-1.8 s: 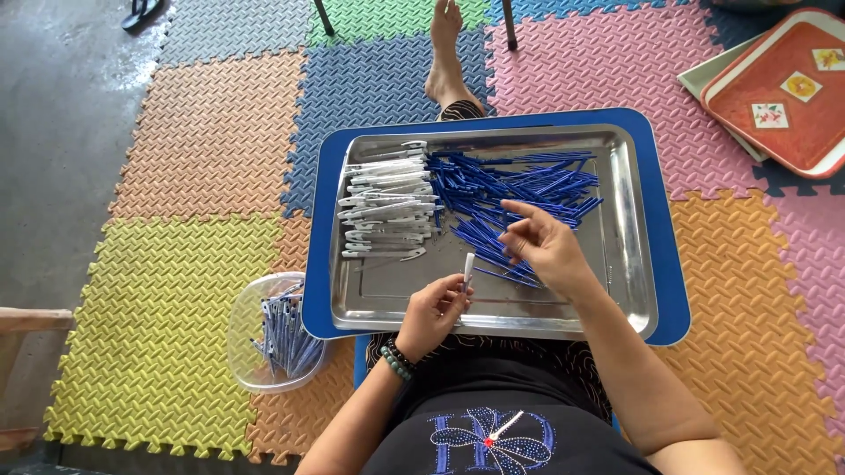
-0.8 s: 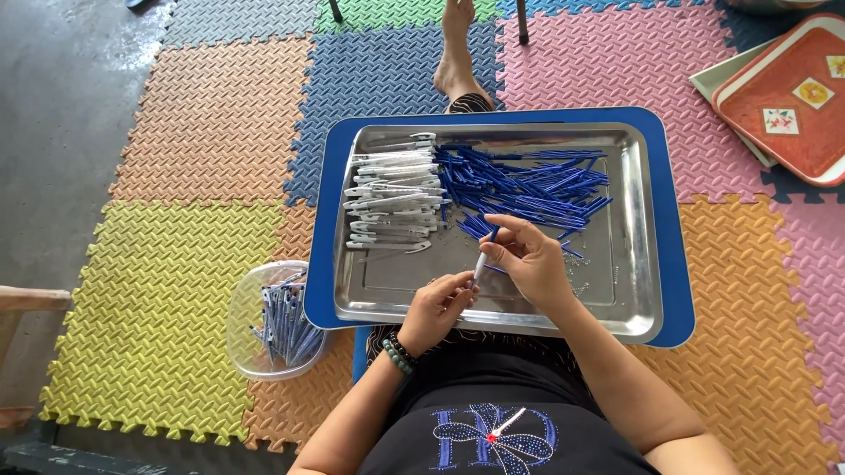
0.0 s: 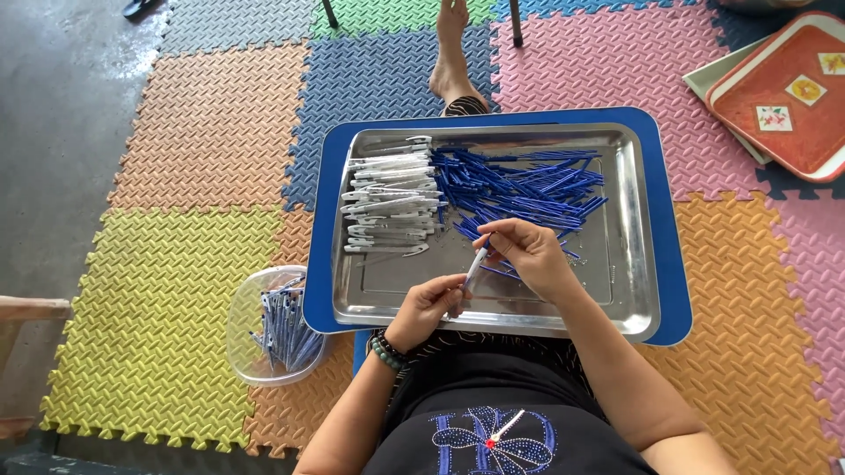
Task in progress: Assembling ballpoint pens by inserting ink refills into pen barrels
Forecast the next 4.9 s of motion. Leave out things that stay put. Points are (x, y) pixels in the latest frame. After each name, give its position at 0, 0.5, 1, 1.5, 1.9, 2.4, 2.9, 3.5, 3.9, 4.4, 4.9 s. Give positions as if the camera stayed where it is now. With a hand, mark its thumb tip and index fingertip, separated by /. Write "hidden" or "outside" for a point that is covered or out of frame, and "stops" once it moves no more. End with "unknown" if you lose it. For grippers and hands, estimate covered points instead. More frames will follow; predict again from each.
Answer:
white pen barrel: (473, 270) (474, 270) (472, 270) (472, 273) (472, 275) (475, 276) (429, 257) hidden hidden hidden hidden
white pen barrel: (396, 249) (396, 249) (396, 249) (396, 249) (396, 249) (396, 249) (396, 249) (396, 249) (401, 248) (414, 267) (460, 259)
left hand: (458, 293)/(467, 276) (458, 292)/(467, 276) (458, 291)/(466, 276) (456, 291)/(464, 278) (457, 291)/(465, 279) (459, 294)/(467, 281) (425, 280)/(431, 264) (276, 308)/(264, 295) (399, 269)/(396, 256) (406, 273)/(408, 264) (458, 274)/(459, 256)
right hand: (491, 234)/(481, 228) (493, 235)/(483, 238) (489, 233)/(486, 243) (487, 237)/(488, 252) (485, 238)/(490, 257) (487, 236)/(500, 265) (489, 230)/(489, 244) (462, 287)/(463, 284) (476, 294)/(472, 286) (475, 294)/(470, 284) (486, 271)/(484, 266)

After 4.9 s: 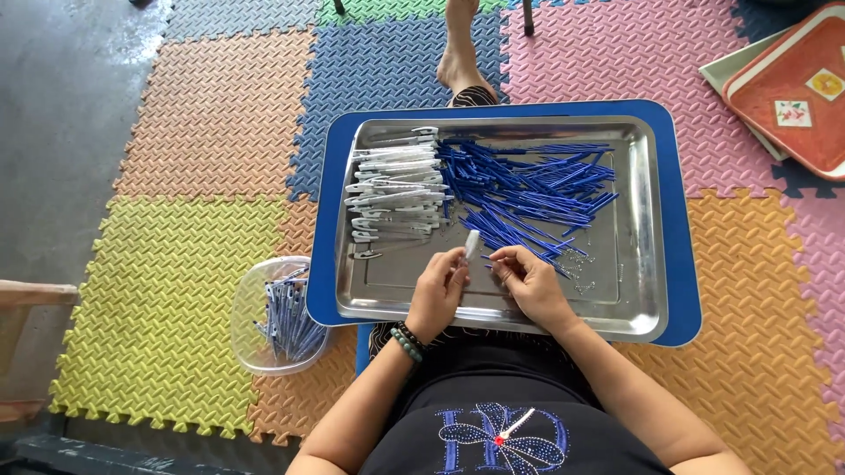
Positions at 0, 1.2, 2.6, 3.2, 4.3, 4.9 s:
white pen barrel: (467, 253) (492, 269) (469, 252) (470, 253) (470, 255) (470, 248)
left hand: (464, 268)/(466, 250) (481, 282)/(488, 268) (468, 269)/(466, 262) (467, 270)/(466, 263) (471, 277)/(468, 262) (468, 266)/(468, 259)
right hand: (493, 266)/(491, 261) (512, 251)/(514, 250) (496, 258)/(498, 240) (501, 245)/(505, 245) (735, 86)/(739, 73) (543, 229)/(532, 210)

